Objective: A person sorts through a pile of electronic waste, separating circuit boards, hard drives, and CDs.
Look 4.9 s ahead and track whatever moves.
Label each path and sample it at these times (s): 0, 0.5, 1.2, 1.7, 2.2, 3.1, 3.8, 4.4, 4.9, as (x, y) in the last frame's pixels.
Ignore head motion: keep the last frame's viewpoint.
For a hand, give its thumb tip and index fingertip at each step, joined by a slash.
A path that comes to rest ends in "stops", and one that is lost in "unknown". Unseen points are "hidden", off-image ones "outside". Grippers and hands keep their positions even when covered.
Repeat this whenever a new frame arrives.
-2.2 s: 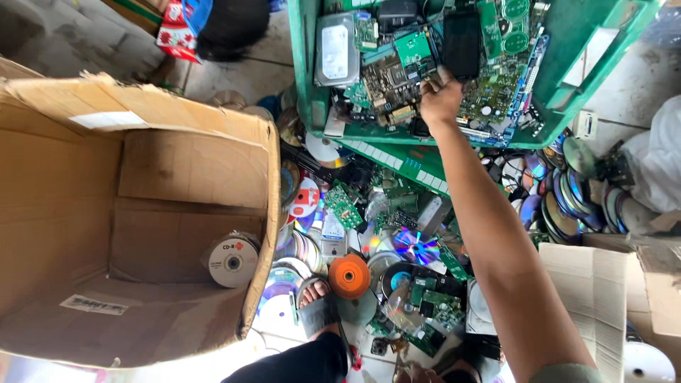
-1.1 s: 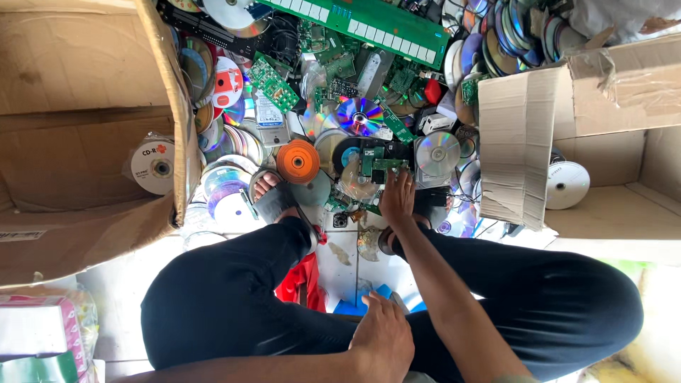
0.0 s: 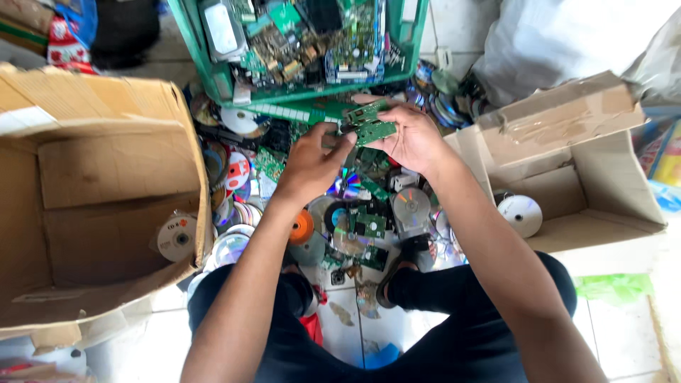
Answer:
small green circuit board: (368, 122) (356, 107) (357, 108) (354, 111) (361, 115) (359, 124) (351, 119) (359, 121) (366, 125)
left hand: (356, 145)/(337, 136) (338, 110)/(335, 97) (336, 97)/(345, 106) (339, 118)/(333, 103) (347, 124)/(347, 107) (357, 123)/(354, 108) (344, 116)/(341, 105) (354, 122)/(350, 115) (347, 123)/(359, 116)
right hand: (381, 117)/(361, 98) (374, 111)/(370, 99) (385, 113)/(378, 97) (396, 112)/(385, 92) (388, 119)/(392, 88) (382, 126)/(381, 105) (382, 130)/(377, 110) (379, 136)/(379, 111) (390, 116)/(384, 108)

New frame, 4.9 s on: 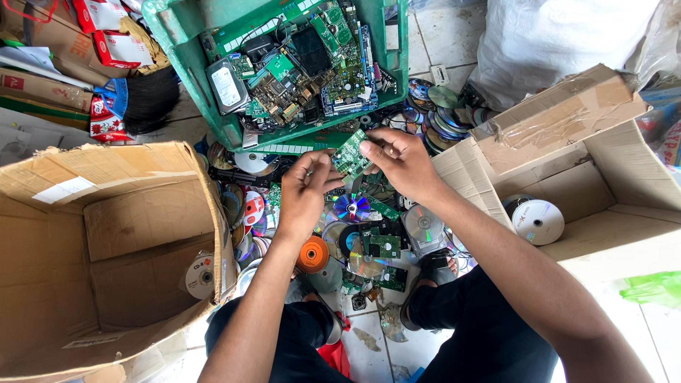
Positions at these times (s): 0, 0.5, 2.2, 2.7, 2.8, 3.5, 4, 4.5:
small green circuit board: (352, 154) (335, 158) (295, 38) hidden hidden hidden hidden hidden
long narrow green circuit board with white strip: (384, 209) (384, 209) (384, 209) (384, 209) (384, 209) hidden hidden (341, 175)
left hand: (323, 159)/(335, 151) (309, 150)/(325, 155) unknown
right hand: (363, 147)/(359, 140) (353, 170)/(341, 165) (300, 44)/(304, 26) (324, 71)/(316, 61) (332, 102)/(323, 96) (362, 214)/(354, 210) (385, 219)/(380, 210) (347, 178)/(350, 172)

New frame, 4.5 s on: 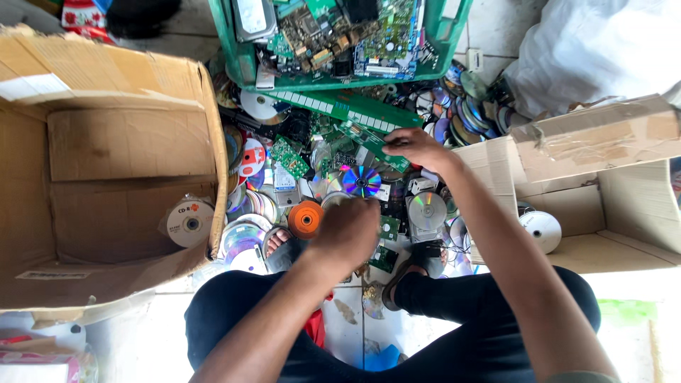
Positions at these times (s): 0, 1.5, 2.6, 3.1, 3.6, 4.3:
long narrow green circuit board with white strip: (373, 145) (386, 105) (392, 103) (395, 101) (406, 102) (385, 103)
left hand: (370, 233)/(369, 229) (342, 104)/(334, 113) (336, 111)/(334, 85) (336, 112)/(330, 87) (354, 123)/(347, 96) (335, 111)/(321, 86)
right hand: (382, 150)/(383, 143) (441, 110)/(441, 105) (449, 111)/(448, 93) (449, 111)/(458, 80) (459, 102)/(467, 74) (435, 119)/(440, 107)

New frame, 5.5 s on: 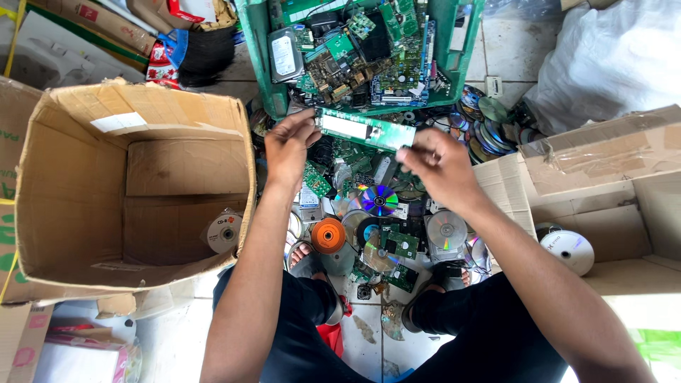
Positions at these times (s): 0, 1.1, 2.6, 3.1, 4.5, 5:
laptop hard drive with white label and green underside: (400, 245) (400, 245) (400, 245) (395, 243) (376, 147) (364, 155)
left hand: (312, 128)/(315, 109) (356, 208)/(357, 191) (380, 258)/(372, 250) (382, 284)/(377, 277) (347, 146)/(345, 138) (349, 155)/(350, 150)
right hand: (398, 158)/(404, 150) (427, 153)/(425, 157) (401, 126)/(400, 126) (389, 254)/(394, 228) (390, 166)/(391, 150) (385, 180)/(395, 149)

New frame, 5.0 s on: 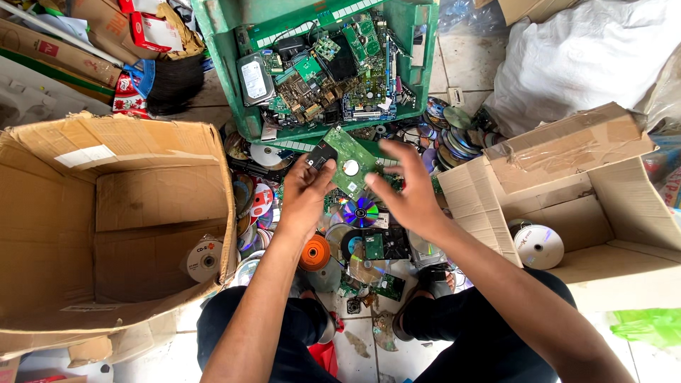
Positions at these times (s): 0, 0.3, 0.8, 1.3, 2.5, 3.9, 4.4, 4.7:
laptop hard drive with white label and green underside: (344, 163) (355, 170) (365, 158) (370, 153) (351, 162) (358, 155) (356, 159) (363, 165)
left hand: (329, 164)/(330, 159) (347, 170)/(342, 160) (340, 168)/(342, 161) (341, 168)/(345, 163) (325, 159)/(344, 148) (343, 166)/(341, 148) (336, 169)/(335, 149) (347, 172)/(346, 152)
right hand: (365, 184)/(372, 154) (376, 182)/(374, 177) (382, 176)/(382, 170) (386, 173)/(385, 169) (371, 174)/(372, 165) (374, 178)/(378, 178) (362, 198)/(390, 130) (370, 199)/(388, 124)

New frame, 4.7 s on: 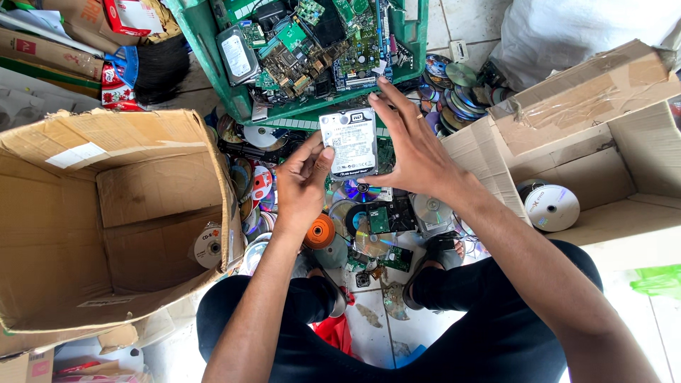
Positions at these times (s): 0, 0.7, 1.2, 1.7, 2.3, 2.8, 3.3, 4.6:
laptop hard drive with white label and green underside: (349, 143) (353, 145) (353, 145) (354, 146) (354, 145) (353, 145) (353, 145) (352, 174)
right hand: (361, 178)/(369, 94) (366, 177)/(367, 99) (367, 178)/(367, 98) (365, 178)/(368, 100) (366, 179)/(367, 101) (366, 180)/(367, 103) (366, 181)/(368, 106) (374, 169)/(365, 159)

